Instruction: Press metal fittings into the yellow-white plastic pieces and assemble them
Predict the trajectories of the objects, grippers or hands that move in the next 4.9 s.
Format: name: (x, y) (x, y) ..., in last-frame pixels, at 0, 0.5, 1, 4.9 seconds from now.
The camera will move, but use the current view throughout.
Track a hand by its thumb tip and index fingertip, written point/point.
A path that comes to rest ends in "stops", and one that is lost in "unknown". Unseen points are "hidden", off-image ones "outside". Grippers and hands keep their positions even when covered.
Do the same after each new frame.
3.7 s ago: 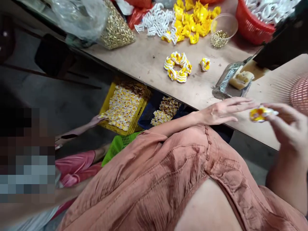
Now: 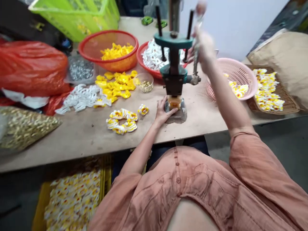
metal press lever with red knob: (197, 44) (191, 67) stops
yellow-white plastic piece: (174, 103) (168, 108) hidden (157, 113)
left hand: (178, 110)/(172, 99) (167, 110)/(166, 103) (150, 120)/(152, 107) (169, 122)/(167, 108)
right hand: (196, 19)/(192, 30) (223, 76)/(224, 75) unknown

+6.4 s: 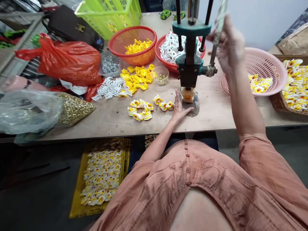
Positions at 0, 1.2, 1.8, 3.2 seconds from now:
metal press lever with red knob: (218, 32) (209, 57) stops
yellow-white plastic piece: (188, 96) (161, 100) hidden (163, 105)
yellow-white plastic piece: hidden hidden (209, 94) (188, 95)
left hand: (194, 108)/(177, 88) (162, 101)/(167, 93) (164, 101)/(166, 91) (185, 97)/(185, 94)

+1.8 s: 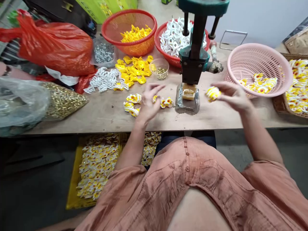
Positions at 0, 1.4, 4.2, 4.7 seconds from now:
yellow-white plastic piece: (213, 94) (189, 92) (160, 89) (160, 89)
yellow-white plastic piece: hidden hidden (199, 120) (193, 101)
left hand: (164, 98)/(167, 87) (185, 94)/(186, 91) (196, 122)/(199, 111) (191, 104)/(191, 99)
right hand: (218, 97)/(214, 84) (192, 95)/(190, 93) unknown

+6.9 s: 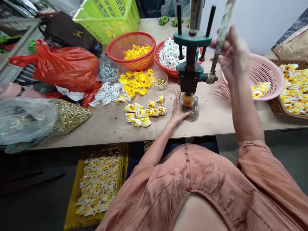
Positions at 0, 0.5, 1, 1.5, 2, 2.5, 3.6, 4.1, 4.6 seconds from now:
metal press lever with red knob: (222, 35) (212, 109) (209, 64) (209, 64) (209, 64) (209, 64) hidden hidden hidden
yellow-white plastic piece: (188, 100) (188, 100) (186, 98) (188, 99) (168, 113) hidden (165, 120) (164, 148) (157, 167)
yellow-white plastic piece: hidden hidden hidden hidden (255, 82) hidden (210, 114) stops
left hand: (193, 112)/(180, 92) (192, 111)/(180, 93) (185, 100)/(183, 98) (183, 98)/(183, 97) (162, 117)/(167, 110) (171, 118)/(173, 114) (169, 122)/(165, 116) (162, 142)/(167, 138) (158, 156)/(162, 152)
right hand: (228, 29)/(214, 43) (195, 108)/(202, 103) (223, 58)/(222, 65) (248, 92)/(250, 84) (250, 87)/(252, 77) unknown

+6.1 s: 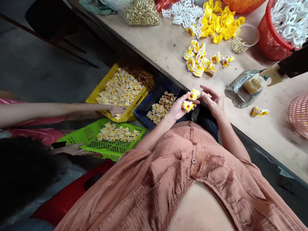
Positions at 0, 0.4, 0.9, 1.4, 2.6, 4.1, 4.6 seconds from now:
yellow-white plastic piece: (188, 106) (190, 108) (190, 109) (184, 106) (180, 104) (171, 110) (130, 140)
yellow-white plastic piece: (194, 95) (196, 98) (192, 96) (186, 94) (180, 96) (175, 106) hidden
yellow-white plastic piece: (198, 71) (198, 71) (198, 71) (198, 71) (180, 91) (171, 99) hidden
left hand: (192, 90)/(196, 95) (198, 97)/(198, 94) (199, 100)/(191, 93) (191, 94)/(187, 91) (178, 90)/(183, 91) (171, 101)/(174, 100) (134, 130)/(134, 128)
right hand: (200, 95)/(199, 88) (198, 99)/(198, 96) (197, 96)/(199, 100) (196, 73)/(196, 68) (189, 63)/(190, 62) (171, 100)/(175, 102) (155, 120)/(151, 116)

